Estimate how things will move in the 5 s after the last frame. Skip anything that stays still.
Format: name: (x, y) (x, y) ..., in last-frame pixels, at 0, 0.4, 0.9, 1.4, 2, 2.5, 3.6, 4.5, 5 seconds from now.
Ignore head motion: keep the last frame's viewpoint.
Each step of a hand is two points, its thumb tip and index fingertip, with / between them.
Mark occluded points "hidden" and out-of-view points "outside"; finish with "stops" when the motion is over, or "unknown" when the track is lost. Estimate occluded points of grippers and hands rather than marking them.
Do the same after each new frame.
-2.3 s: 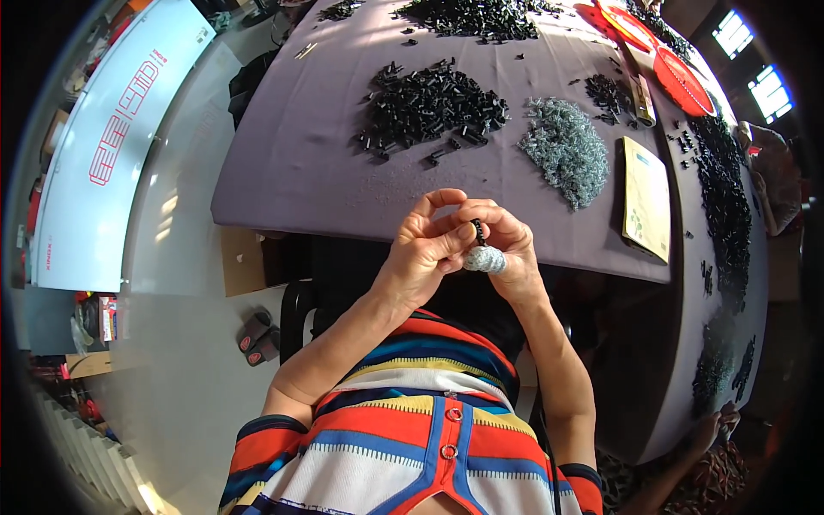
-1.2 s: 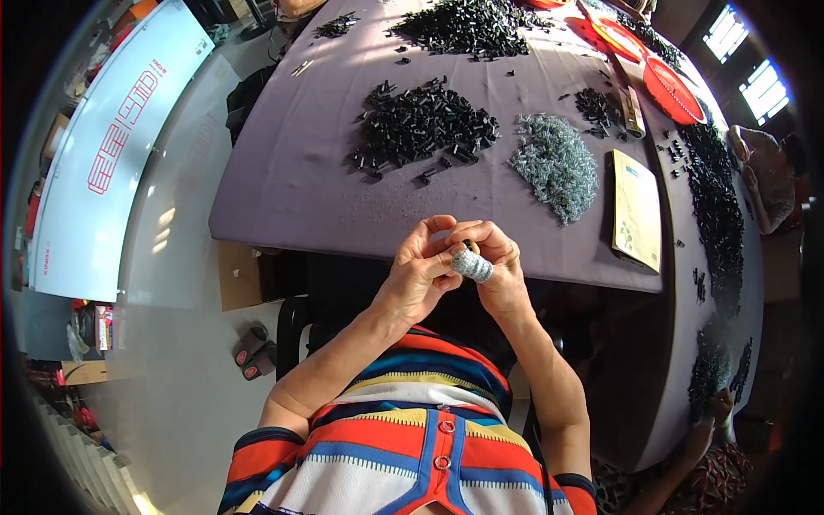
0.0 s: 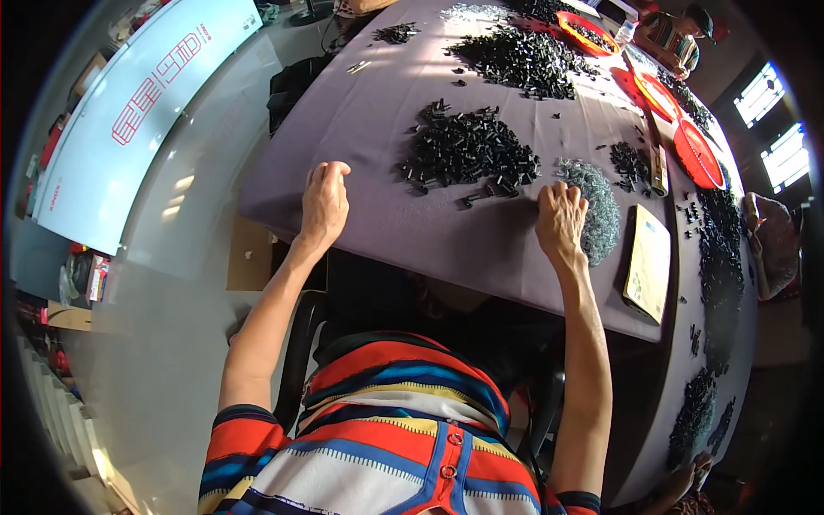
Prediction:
small black plastic clip: hidden hidden hidden hidden (477, 239) (478, 244) (432, 226) stops
left hand: (341, 179)/(348, 172) (342, 184)/(352, 179) (416, 185)/(420, 181) (434, 202)/(435, 196) (470, 231)/(476, 224) (471, 235)/(474, 229) (423, 219)/(426, 215) stops
right hand: (547, 205)/(545, 198) (536, 238)/(532, 223) (539, 252)/(536, 231) (535, 252)/(533, 232) (486, 261)/(492, 244) (488, 260)/(493, 244) (475, 213)/(457, 192) (468, 177)/(458, 173) (458, 175)/(453, 177)

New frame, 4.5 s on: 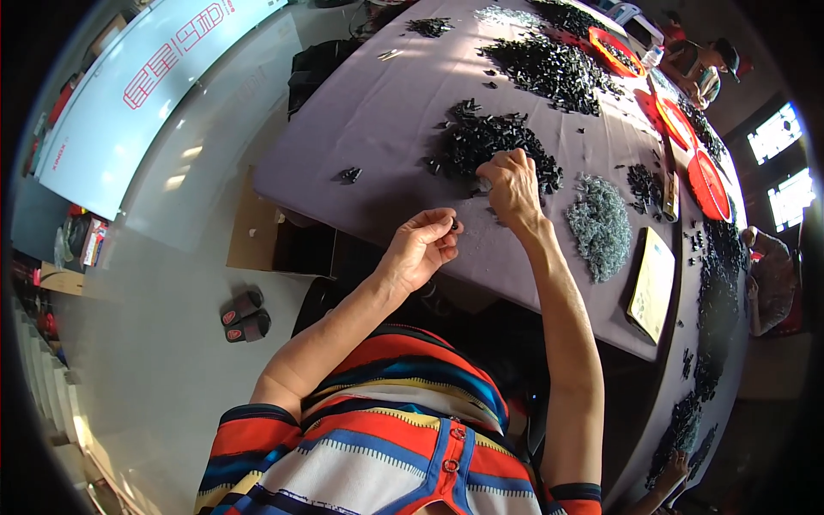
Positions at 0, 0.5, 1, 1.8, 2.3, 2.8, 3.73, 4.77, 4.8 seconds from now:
small black plastic clip: (455, 224) (454, 223) (469, 230) (491, 242) stops
left hand: (448, 220)/(450, 214) (448, 219)/(450, 213) (461, 226)/(463, 220) (480, 234)/(483, 228) (486, 240)/(487, 230) (484, 240)/(488, 231) (484, 244)/(487, 233) stops
right hand: (491, 179)/(481, 174) (482, 176)/(476, 178) (492, 256)/(491, 244) (490, 264)/(498, 254) (496, 262)/(501, 253) (503, 274)/(501, 254) (501, 262)/(507, 254) stops

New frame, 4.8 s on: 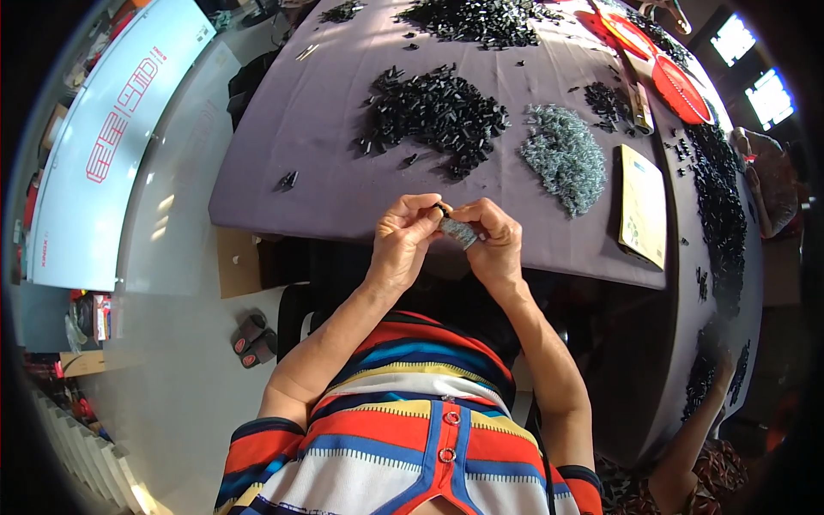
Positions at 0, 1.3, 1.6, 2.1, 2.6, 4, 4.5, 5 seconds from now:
small black plastic clip: (440, 209) (448, 228) (449, 228) (445, 221) hidden hidden (296, 178) (296, 178)
left hand: (434, 212)/(435, 199) (440, 226)/(436, 202) (440, 226)/(438, 200) (436, 216)/(433, 197) (302, 175)/(295, 172) (304, 175)/(299, 167) (363, 177)/(360, 171) (414, 162)/(413, 156)
right hand: (453, 225)/(456, 218) (433, 248)/(439, 219) (435, 244)/(441, 219) (431, 247)/(439, 206) (438, 233)/(437, 219) (515, 151)/(513, 144) (518, 203)/(512, 187) (521, 220)/(513, 195)

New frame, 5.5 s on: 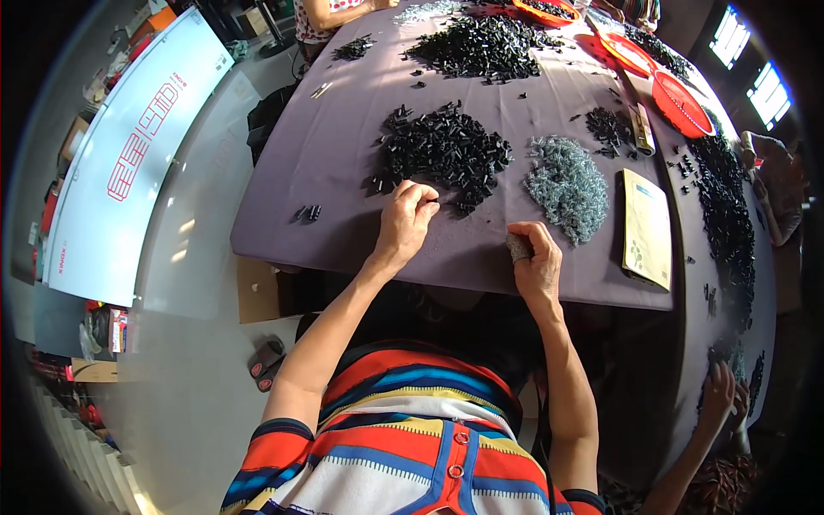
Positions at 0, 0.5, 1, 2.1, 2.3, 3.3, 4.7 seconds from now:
small black plastic clip: (434, 201) (464, 233) (472, 244) (429, 228) (430, 227) (477, 237) (475, 236)
left hand: (435, 205)/(433, 200) (458, 226)/(459, 220) (466, 236)/(467, 233) (420, 223)/(421, 221) (421, 223)/(422, 221) (467, 233)/(470, 224) (472, 239)/(473, 227)
right hand: (524, 252)/(516, 229) (482, 259)/(482, 237) (484, 258)/(482, 240) (444, 176)/(440, 173) (444, 172)/(443, 171) (487, 252)/(486, 246) (486, 249)/(487, 248)

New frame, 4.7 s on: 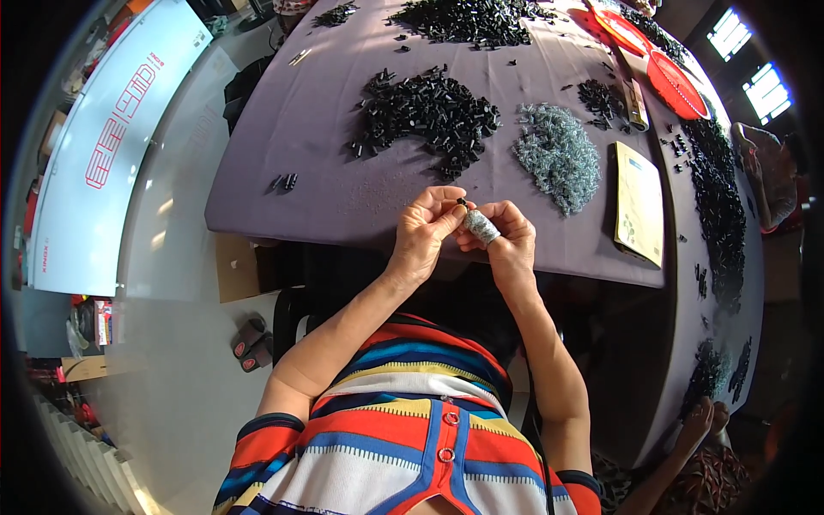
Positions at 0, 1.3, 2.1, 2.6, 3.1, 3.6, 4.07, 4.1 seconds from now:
small black plastic clip: (462, 203) (473, 226) (474, 227) (470, 219) (364, 199) (289, 188) stops
left hand: (459, 207)/(459, 194) (461, 223)/(465, 202) (458, 222)/(466, 204) (458, 216)/(463, 201) (316, 182)/(310, 175) (303, 183)/(297, 178) stops
right hand: (474, 218)/(475, 216) (453, 242)/(464, 216) (456, 237)/(465, 216) (455, 237)/(461, 202) (462, 232)/(462, 215) (491, 208)/(484, 197) (524, 153)/(523, 146) (523, 152)/(523, 147)

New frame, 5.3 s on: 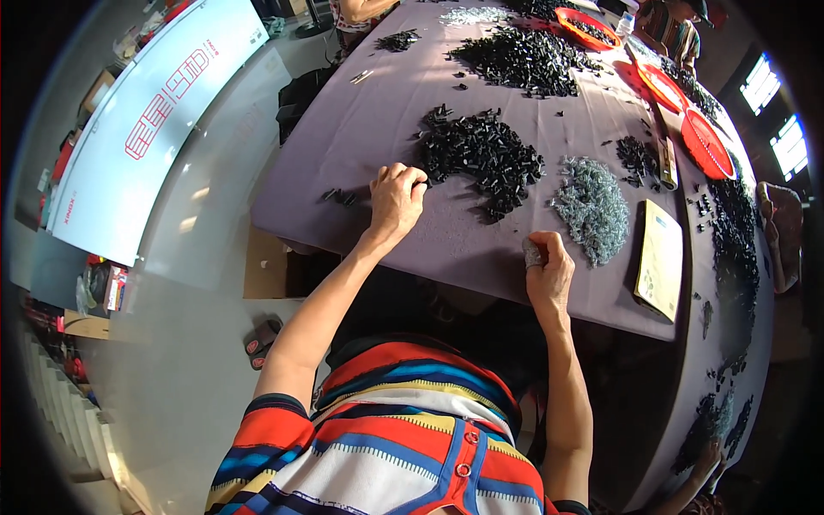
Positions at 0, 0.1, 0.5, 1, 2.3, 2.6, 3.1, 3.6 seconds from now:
small black plastic clip: hidden hidden hidden (455, 198) (495, 249) (482, 248) (455, 229) (459, 230)
left hand: (423, 186)/(422, 179) (426, 192)/(428, 186) (435, 209)/(436, 196) (451, 200)/(452, 199) (489, 243)/(492, 241) (474, 242)/(475, 238) (448, 228)/(450, 221) (450, 228)/(452, 222)
right hand: (537, 255)/(536, 238) (536, 255)/(535, 239) (535, 256)/(535, 240) (535, 257)/(532, 238) (502, 263)/(507, 252) (485, 263)/(494, 251) (477, 194)/(467, 184) (470, 181)/(458, 175)

